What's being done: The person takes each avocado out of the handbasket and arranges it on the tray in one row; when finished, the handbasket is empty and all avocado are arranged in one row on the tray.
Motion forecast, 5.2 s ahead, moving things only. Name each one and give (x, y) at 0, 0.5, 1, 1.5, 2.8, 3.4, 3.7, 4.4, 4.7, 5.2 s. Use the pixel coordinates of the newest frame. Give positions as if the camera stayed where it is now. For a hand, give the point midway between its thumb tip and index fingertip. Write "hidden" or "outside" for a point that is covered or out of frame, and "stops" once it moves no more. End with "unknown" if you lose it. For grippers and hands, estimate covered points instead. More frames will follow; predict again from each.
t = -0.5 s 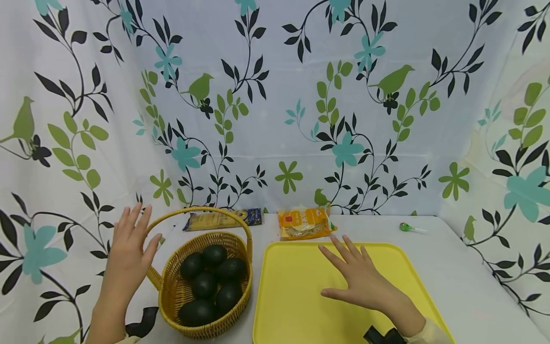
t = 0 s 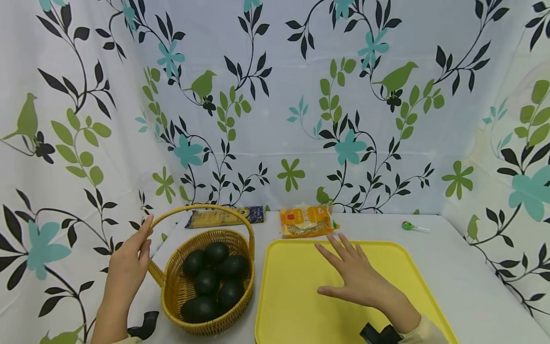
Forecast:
dark green avocado: (231, 294) (231, 294) (231, 294) (231, 294) (231, 294) (231, 294) (219, 294) (216, 294) (216, 291) (229, 273)
right hand: (311, 265) (289, 259) (247, 252) (217, 244) (209, 256) (210, 281) (212, 293) (213, 289) (214, 281) (227, 266)

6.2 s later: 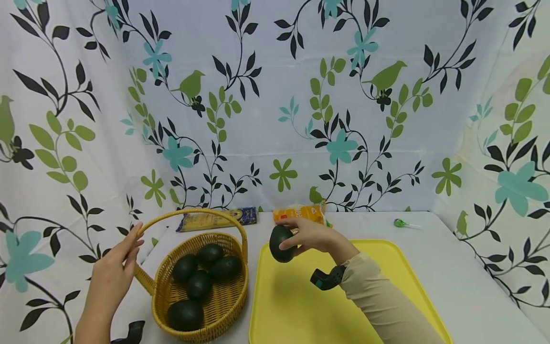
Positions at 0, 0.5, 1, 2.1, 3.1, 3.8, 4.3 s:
dark green avocado: (283, 244) (278, 250) (272, 254) (267, 251) stops
right hand: (273, 235) (269, 242) (264, 246) (261, 242) (260, 241) (266, 236) (271, 232)

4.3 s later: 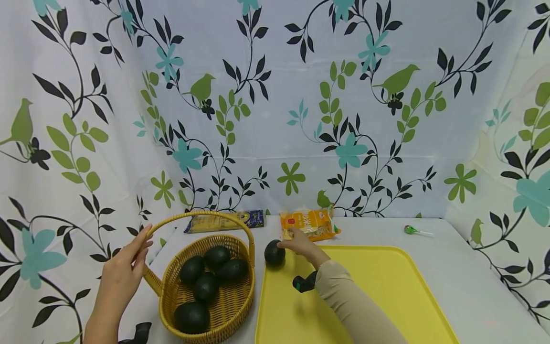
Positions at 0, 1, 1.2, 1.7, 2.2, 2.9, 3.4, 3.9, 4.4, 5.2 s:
right hand: (278, 236) (254, 199) (249, 201) (227, 215) (208, 235) (207, 245) (205, 251) (205, 258) (205, 260) (196, 269)

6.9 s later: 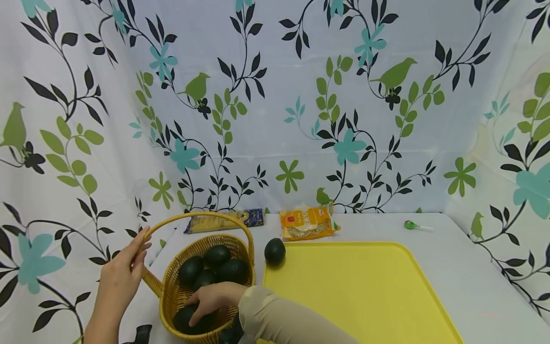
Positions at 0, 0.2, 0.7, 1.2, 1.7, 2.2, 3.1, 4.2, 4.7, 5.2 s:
dark green avocado: (193, 320) (194, 320) (201, 312) (210, 294) (215, 279) (223, 266) (263, 248) (299, 238) (300, 240) (295, 247)
right hand: (183, 313) (181, 314) (187, 307) (197, 289) (203, 270) (213, 257) (254, 237) (291, 227) (293, 231) (289, 236)

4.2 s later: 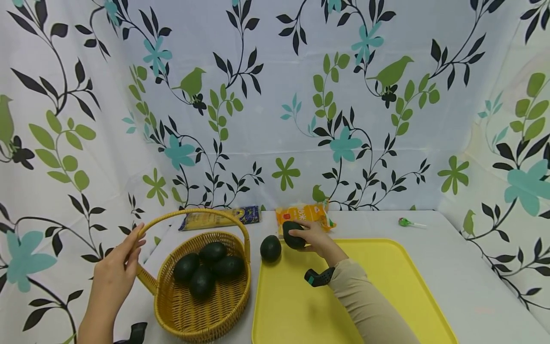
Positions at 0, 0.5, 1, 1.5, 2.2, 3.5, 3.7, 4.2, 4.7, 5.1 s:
dark green avocado: (295, 235) (296, 238) (291, 245) stops
right hand: (287, 225) (289, 228) (285, 234) (284, 235) (289, 233) (282, 213) (276, 210) (270, 209) (268, 207) (258, 206)

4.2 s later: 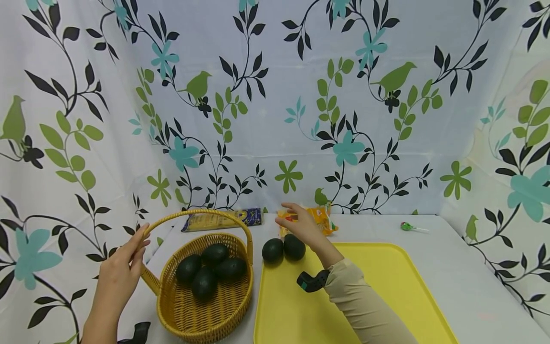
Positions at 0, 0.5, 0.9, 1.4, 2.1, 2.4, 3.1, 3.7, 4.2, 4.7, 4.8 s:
right hand: (274, 211) (272, 209) (262, 207) (239, 212) (212, 234) (204, 245) (210, 265) (213, 274) (211, 271) (210, 262) (210, 260)

